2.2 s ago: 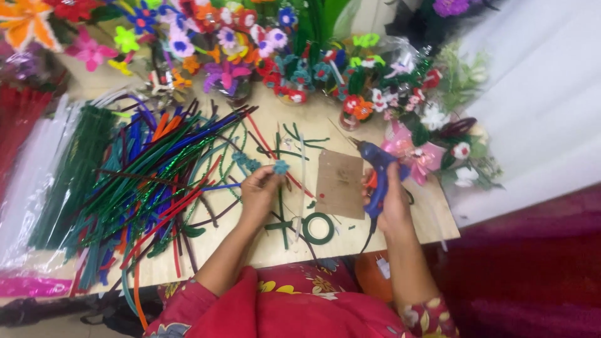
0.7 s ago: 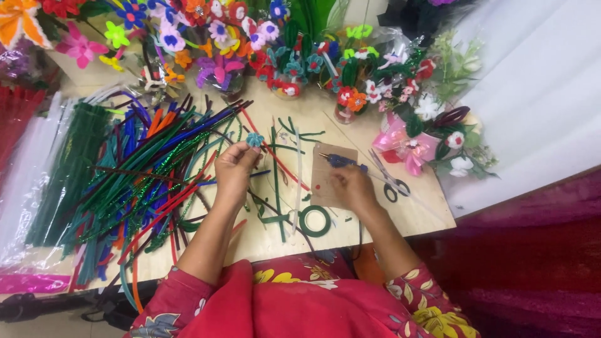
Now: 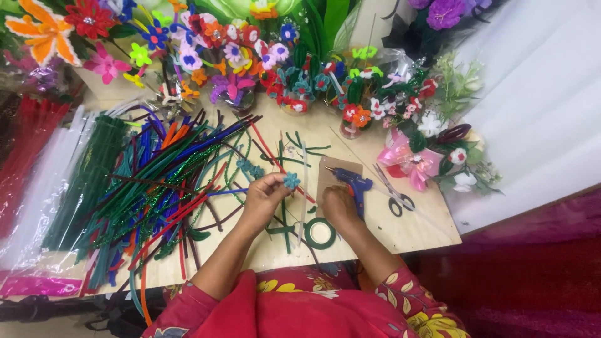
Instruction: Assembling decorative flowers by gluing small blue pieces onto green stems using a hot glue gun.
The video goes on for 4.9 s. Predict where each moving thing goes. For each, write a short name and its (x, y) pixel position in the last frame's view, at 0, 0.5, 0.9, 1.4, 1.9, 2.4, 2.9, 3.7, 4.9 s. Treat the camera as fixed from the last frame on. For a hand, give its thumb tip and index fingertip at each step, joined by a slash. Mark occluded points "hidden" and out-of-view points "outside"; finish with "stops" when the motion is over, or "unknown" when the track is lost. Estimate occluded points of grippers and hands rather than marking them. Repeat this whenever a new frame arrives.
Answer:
single teal pipe-cleaner flower: (291, 180) (293, 186) (300, 191) (295, 189) (295, 191) (274, 178) (263, 175) (244, 166) (299, 191)
small red flower center: hidden hidden hidden (299, 189) (298, 190) (279, 181) (263, 173) (244, 164) (300, 189)
left hand: (297, 186)/(296, 177) (294, 190)/(296, 184) (300, 195)/(302, 188) (297, 192)/(297, 185) (298, 195)/(298, 189) (275, 185)/(278, 182) (266, 184)/(267, 182) (247, 174)/(247, 174) (298, 200)/(299, 199)
right hand: (325, 203)/(327, 203) (319, 197)/(319, 192) (307, 189)/(309, 182) (326, 191)/(315, 178) (316, 196)/(302, 179) (362, 159)/(363, 147) (309, 193)/(310, 189) (266, 249)/(264, 252) (308, 197)/(305, 199)

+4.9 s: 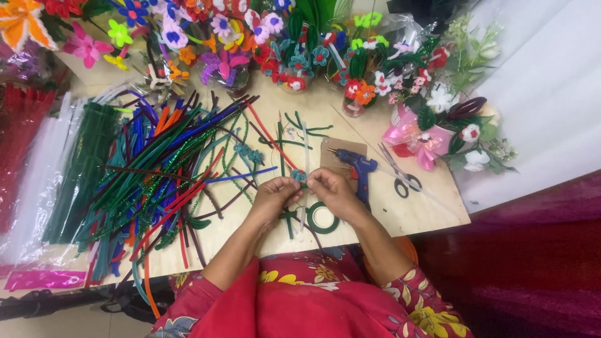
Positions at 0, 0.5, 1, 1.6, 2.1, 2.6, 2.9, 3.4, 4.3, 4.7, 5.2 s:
single teal pipe-cleaner flower: (299, 176) (290, 173) (256, 157) (238, 152) (227, 152) (241, 158) (262, 160) (263, 160) (208, 145) (222, 146) (249, 145)
small red flower center: (300, 173) hidden hidden hidden hidden hidden (261, 157) (263, 157) (207, 142) (221, 144) (246, 143)
sprig of teal flowers on a green stem: (249, 154) (249, 154) (249, 154) (249, 154) (246, 154) (249, 130) (270, 130) (275, 134) (252, 147) stops
short green pipe-cleaner piece: (300, 120) (300, 120) (300, 120) (300, 120) (300, 120) (300, 120) (300, 120) (300, 120) (293, 117) (297, 101) (271, 163)
left hand: (298, 185)/(299, 183) (293, 183)/(294, 180) (259, 169)/(261, 166) (241, 163)/(243, 160) (231, 163)/(233, 159) (248, 168)/(249, 165) (269, 167)/(268, 164) (266, 167)/(265, 165) (216, 153)/(217, 151) (228, 157)/(229, 155) (256, 157)/(258, 154)
right hand: (308, 182)/(305, 184) (307, 182)/(305, 185) (319, 134)/(318, 138) (293, 138)/(296, 138) (270, 168)/(267, 167) (258, 161)/(254, 161) (272, 169)/(270, 163) (272, 174)/(270, 166) (300, 127)/(301, 130) (300, 109)/(303, 108) (279, 172)/(278, 167)

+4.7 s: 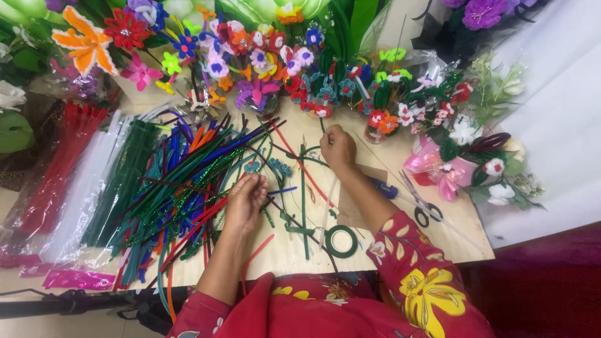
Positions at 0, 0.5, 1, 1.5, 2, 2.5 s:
single teal pipe-cleaner flower: (252, 167) (277, 167) (289, 162) (283, 170) (266, 179) (253, 180)
small red flower center: (251, 164) (275, 165) hidden hidden hidden hidden
short green pipe-cleaner piece: (323, 128) (295, 185) (302, 182) (288, 199) (307, 165) (325, 134)
left hand: (256, 177)/(257, 175) (282, 179)/(285, 176) (297, 170)/(295, 168) (287, 178)/(285, 176) (276, 187)/(273, 187) (259, 190)/(258, 188)
right hand: (325, 136)/(328, 135) (304, 194)/(303, 190) (308, 194)/(303, 191) (320, 198)/(313, 195) (322, 179)/(321, 177) (316, 164)/(313, 166)

